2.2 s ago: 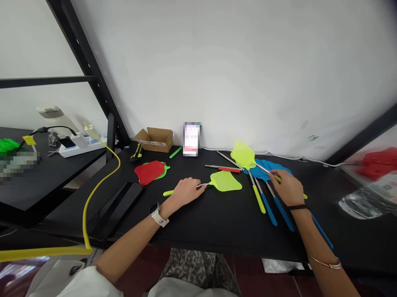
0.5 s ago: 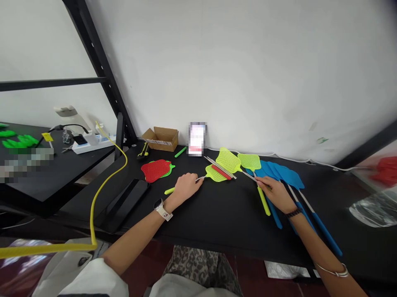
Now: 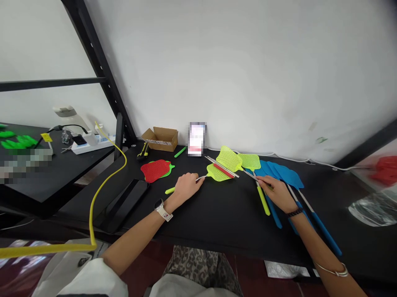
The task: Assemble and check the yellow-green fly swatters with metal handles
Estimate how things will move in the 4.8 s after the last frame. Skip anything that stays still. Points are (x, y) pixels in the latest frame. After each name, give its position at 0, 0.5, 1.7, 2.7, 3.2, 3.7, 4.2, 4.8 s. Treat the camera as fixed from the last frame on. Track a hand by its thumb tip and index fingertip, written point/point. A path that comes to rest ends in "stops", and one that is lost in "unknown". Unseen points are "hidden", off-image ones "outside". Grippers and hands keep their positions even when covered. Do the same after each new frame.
yellow-green fly swatter with metal handle: (213, 173) (215, 176) (212, 176) (212, 176) (208, 168) (172, 206) (164, 216) (205, 185)
yellow-green fly swatter with metal handle: (237, 165) (242, 165) (241, 165) (246, 165) (247, 165) (246, 164) (246, 165) (241, 167)
red plastic handle grip: (224, 172) (226, 175) (226, 172) (213, 188) (205, 197) (205, 197) (205, 197) (227, 180)
left hand: (204, 177)/(196, 184) (205, 179)/(197, 184) (203, 179)/(194, 185) (203, 179)/(194, 185) (198, 173)/(190, 178) (157, 208)/(144, 217) (144, 222)/(137, 227) (197, 192)/(191, 198)
right hand: (260, 181)/(254, 178) (264, 180)/(261, 179) (264, 181)/(261, 181) (266, 180)/(263, 180) (268, 180)/(265, 180) (267, 180)/(265, 180) (267, 180)/(264, 180) (262, 182)/(258, 184)

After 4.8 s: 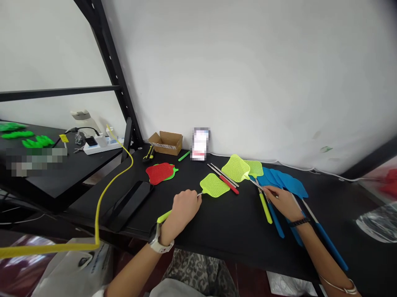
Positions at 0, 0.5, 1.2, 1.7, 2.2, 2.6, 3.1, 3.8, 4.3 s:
yellow-green fly swatter with metal handle: (207, 189) (221, 178) (222, 180) (218, 180) (245, 196) (238, 192) (227, 182) (218, 177) (222, 182)
yellow-green fly swatter with metal handle: (243, 173) (247, 171) (252, 171) (256, 170) (259, 170) (259, 170) (259, 169) (257, 171) (253, 173)
red plastic handle grip: (229, 185) (235, 179) (240, 180) (241, 178) (241, 178) (241, 178) (245, 178) (243, 179) (244, 187)
thin metal rod: (221, 175) (228, 170) (230, 169) (237, 168) (235, 168) (235, 168) (235, 168) (235, 168) (228, 171)
thin metal rod: (225, 175) (231, 169) (233, 169) (239, 168) (238, 167) (238, 167) (238, 167) (237, 168) (231, 170)
left hand: (199, 196)/(193, 202) (216, 183)/(210, 189) (214, 183)/(207, 188) (211, 182)/(198, 189) (234, 200)/(223, 202) (230, 195)/(220, 199) (218, 186)/(210, 190) (211, 181)/(203, 185) (214, 187)/(208, 191)
right hand: (264, 189)/(261, 191) (267, 188)/(264, 187) (273, 187)/(271, 187) (274, 187)/(273, 187) (277, 187)/(276, 187) (279, 187)/(278, 188) (279, 187)/(278, 188) (277, 187)/(275, 189) (272, 188)/(270, 192)

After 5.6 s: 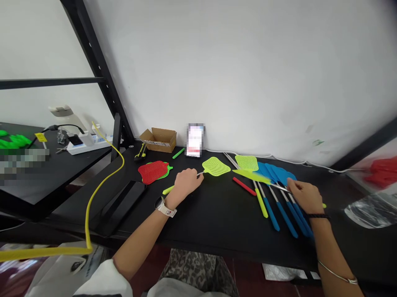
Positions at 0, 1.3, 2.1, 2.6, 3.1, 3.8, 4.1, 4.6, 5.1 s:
yellow-green fly swatter with metal handle: (209, 169) (219, 190) (223, 189) (216, 178) (204, 166) (197, 167) (196, 173) (195, 169) (201, 164)
yellow-green fly swatter with metal handle: (264, 181) (269, 182) (259, 186) (253, 189) (267, 170) (226, 165) (236, 165) (239, 168) (248, 158)
red plastic handle grip: (244, 186) (244, 190) (238, 213) (238, 213) (220, 175) (219, 170) stops
left hand: (201, 174)/(193, 179) (206, 189)/(192, 198) (214, 190)/(202, 197) (208, 182)/(198, 187) (195, 172)/(187, 176) (189, 172)/(183, 176) (187, 175)/(177, 183) (186, 173)/(178, 180) (191, 169)/(182, 175)
right hand: (290, 180)/(290, 192) (298, 190)/(299, 200) unknown

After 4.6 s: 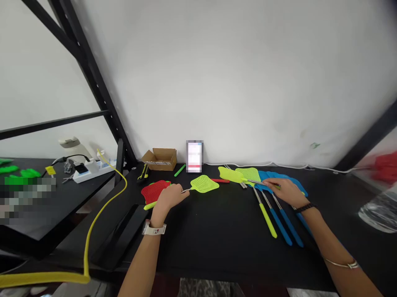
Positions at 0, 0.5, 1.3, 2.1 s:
yellow-green fly swatter with metal handle: (197, 186) (203, 179) (202, 185) (210, 187)
yellow-green fly swatter with metal handle: (241, 179) (248, 169) (256, 175) (241, 173)
thin metal rod: (238, 177) (238, 177) (238, 177) (231, 180)
left hand: (188, 191)/(181, 199) (193, 185)/(185, 193) (192, 189)/(185, 194) (201, 193)/(193, 198)
right hand: (265, 182)/(262, 184) (276, 176)/(273, 177) (276, 178)/(273, 181) (259, 184)/(259, 184)

